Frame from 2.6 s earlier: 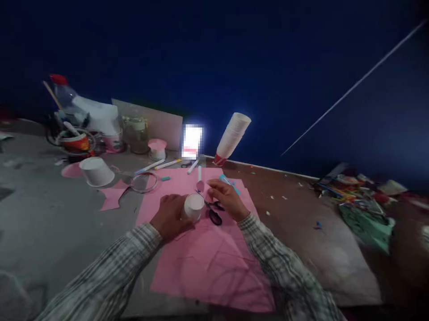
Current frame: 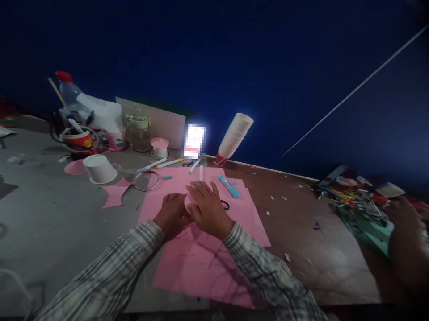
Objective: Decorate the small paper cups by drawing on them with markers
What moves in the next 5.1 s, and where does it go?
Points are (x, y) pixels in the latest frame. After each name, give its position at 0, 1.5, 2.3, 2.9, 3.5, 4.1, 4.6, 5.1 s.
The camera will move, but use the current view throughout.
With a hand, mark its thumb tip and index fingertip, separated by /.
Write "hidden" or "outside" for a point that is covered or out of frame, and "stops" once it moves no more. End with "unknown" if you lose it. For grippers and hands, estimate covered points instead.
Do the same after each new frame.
small white paper cup with blue drawing: (188, 210) (195, 201) (200, 212) (202, 213) (205, 213) (196, 205) (199, 212) (199, 216)
round pink paper lid: (190, 201) (191, 187) (197, 197) (196, 200) (199, 199) (192, 195) (199, 200) (200, 204)
left hand: (190, 214)/(189, 209) (190, 203)/(196, 189) (201, 217)/(190, 186) (201, 220)/(199, 191) (202, 215)/(192, 181) (203, 210)/(200, 202) (202, 213)/(196, 200) (195, 218)/(199, 204)
right hand: (189, 203)/(184, 187) (214, 205)/(213, 194) (209, 217)/(203, 198) (210, 217)/(204, 199) (211, 213)/(207, 196) (215, 207)/(210, 191) (226, 197)/(222, 195) (215, 177)/(213, 174)

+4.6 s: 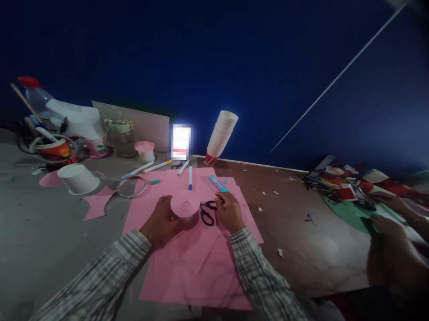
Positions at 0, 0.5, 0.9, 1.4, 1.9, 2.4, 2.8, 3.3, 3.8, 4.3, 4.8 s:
white marker with blue cap: (190, 178) (190, 178) (187, 173) (222, 184) (231, 192) (209, 189) (201, 170) (198, 171) stops
white marker with green ends: (184, 167) (184, 167) (184, 167) (184, 167) (184, 167) (184, 167) (184, 167) (181, 170) (193, 156) (183, 193) (190, 198)
left hand: (190, 216)/(185, 203) (184, 223)/(188, 208) (183, 238)/(184, 201) (172, 221)/(176, 196) (157, 193)/(158, 203) (158, 196)/(160, 187) (159, 196)/(164, 191) (161, 191)/(163, 189) (158, 193)/(161, 189) (174, 204)/(177, 204) (174, 206)/(177, 211)
right hand: (216, 198)/(212, 196) (204, 178)/(202, 175) (192, 181)/(190, 171) (224, 186)/(221, 181) (232, 195)/(227, 196) (205, 188)/(208, 187) (200, 174)/(203, 168) (186, 171)/(180, 168) (200, 145)/(200, 150) (187, 184)/(194, 190) (201, 188)/(203, 196)

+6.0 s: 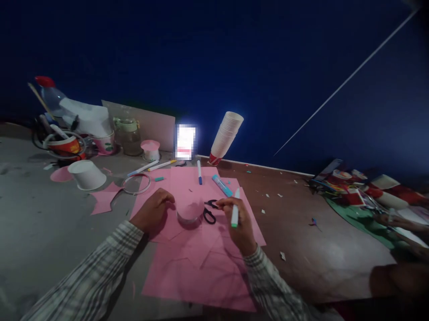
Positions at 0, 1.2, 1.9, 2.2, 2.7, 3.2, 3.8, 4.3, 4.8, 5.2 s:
small white paper cup with blue drawing: (189, 219) (190, 208) (191, 210) (190, 207) (188, 204) (197, 216) (199, 221) stops
round pink paper lid: (190, 207) (191, 193) (189, 195) (189, 191) (186, 188) (201, 199) (204, 202) stops
white marker with green ends: (236, 208) (214, 209) (214, 215) (214, 215) (214, 216) (228, 203) (216, 204) (216, 207) stops
left hand: (167, 202)/(172, 205) (191, 213)/(190, 202) (201, 225)/(198, 206) (199, 220)/(195, 201) (193, 214)/(196, 203) (188, 218)/(200, 228) (189, 222)/(199, 235) stops
right hand: (224, 205)/(220, 203) (203, 209)/(204, 204) (197, 219)/(201, 209) (197, 219)/(199, 210) (199, 218)/(200, 210) (216, 199)/(218, 191) (208, 210)/(209, 193) (206, 210)/(208, 196) (207, 209)/(209, 198) (205, 209)/(209, 200)

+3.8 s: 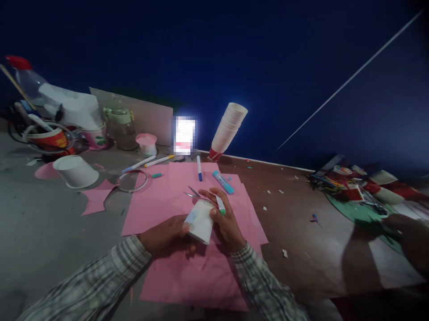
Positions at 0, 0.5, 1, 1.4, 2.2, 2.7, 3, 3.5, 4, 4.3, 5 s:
small white paper cup with blue drawing: (200, 221) (201, 221) (201, 220) (200, 220) (202, 223) (202, 223) (202, 225) (198, 212) (198, 213) (200, 215) (199, 217)
white marker with green ends: (221, 204) (221, 207) (222, 208) (222, 210) (224, 208) (224, 209) (225, 210) (239, 208) (231, 204) (228, 204) (228, 206)
left hand: (190, 223)/(201, 235) (191, 222)/(198, 234) (191, 223)/(199, 233) (190, 221)/(199, 234) (198, 226)/(203, 234) (199, 227)/(203, 235) (198, 228)/(203, 239) (192, 214)/(200, 225) (189, 211)/(201, 226) (192, 214)/(202, 230) (194, 217)/(203, 232)
right hand: (211, 210)/(211, 191) (209, 209)/(210, 193) (209, 208)/(211, 196) (208, 208)/(211, 198) (211, 204)/(212, 200) (210, 204)/(211, 204) (210, 205)/(211, 202) (230, 204)/(227, 196) (217, 201)/(217, 197) (217, 202)/(213, 199) (218, 205)/(211, 205)

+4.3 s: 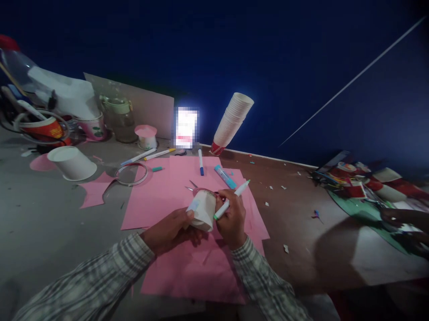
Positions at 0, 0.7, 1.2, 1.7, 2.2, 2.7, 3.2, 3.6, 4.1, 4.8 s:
small white paper cup with blue drawing: (202, 210) (202, 212) (203, 214) (205, 221) (208, 225) (208, 224) (207, 225) (207, 226) (206, 224) (205, 222)
round pink paper lid: (206, 192) (208, 194) (209, 194) (214, 200) stops
white marker with green ends: (231, 200) (231, 202) (239, 204) (234, 193) (228, 197) (230, 199) (227, 201) (227, 202) (227, 197) (232, 197)
left hand: (195, 209)/(204, 226) (196, 212)/(205, 227) (196, 215)/(203, 228) (194, 224)/(207, 238) (196, 222)/(207, 244) (197, 219)/(206, 243) (195, 218)/(204, 244) (196, 219)/(206, 245) (194, 214)/(203, 240) (194, 213)/(205, 239)
right hand: (219, 197)/(215, 194) (220, 200)/(214, 200) (222, 206)/(223, 202) (237, 190)/(225, 185) (231, 196)/(218, 190) (226, 200)/(219, 191) (224, 203)/(214, 194) (224, 205)/(212, 196) (231, 197)/(216, 189) (235, 200)/(220, 188)

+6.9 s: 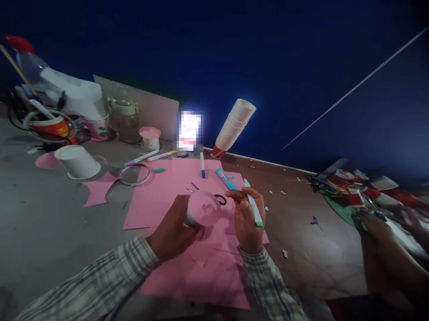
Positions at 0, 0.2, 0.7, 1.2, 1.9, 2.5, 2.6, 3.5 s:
small white paper cup with blue drawing: (196, 217) (194, 214) (202, 221) (204, 223) (206, 228) (205, 227) (205, 227) (202, 229)
round pink paper lid: (204, 207) (201, 203) (209, 202) (209, 201) (213, 204) (213, 204) (213, 203) (210, 215)
white marker with green ends: (253, 204) (243, 214) (229, 207) (228, 207) (230, 202) (231, 204) (231, 205) (241, 205)
left hand: (201, 220)/(202, 201) (199, 216)/(195, 197) (210, 226)/(208, 224) (208, 228)/(205, 230) (211, 236)/(207, 232) (211, 235)/(208, 233) (211, 234)/(207, 232) (211, 237)/(202, 228)
right hand: (245, 202)/(243, 192) (221, 216)/(228, 201) (216, 205)/(214, 197) (220, 201)/(213, 199) (219, 202)/(218, 196) (220, 200)/(216, 200) (220, 200)/(215, 200) (236, 213)/(226, 197)

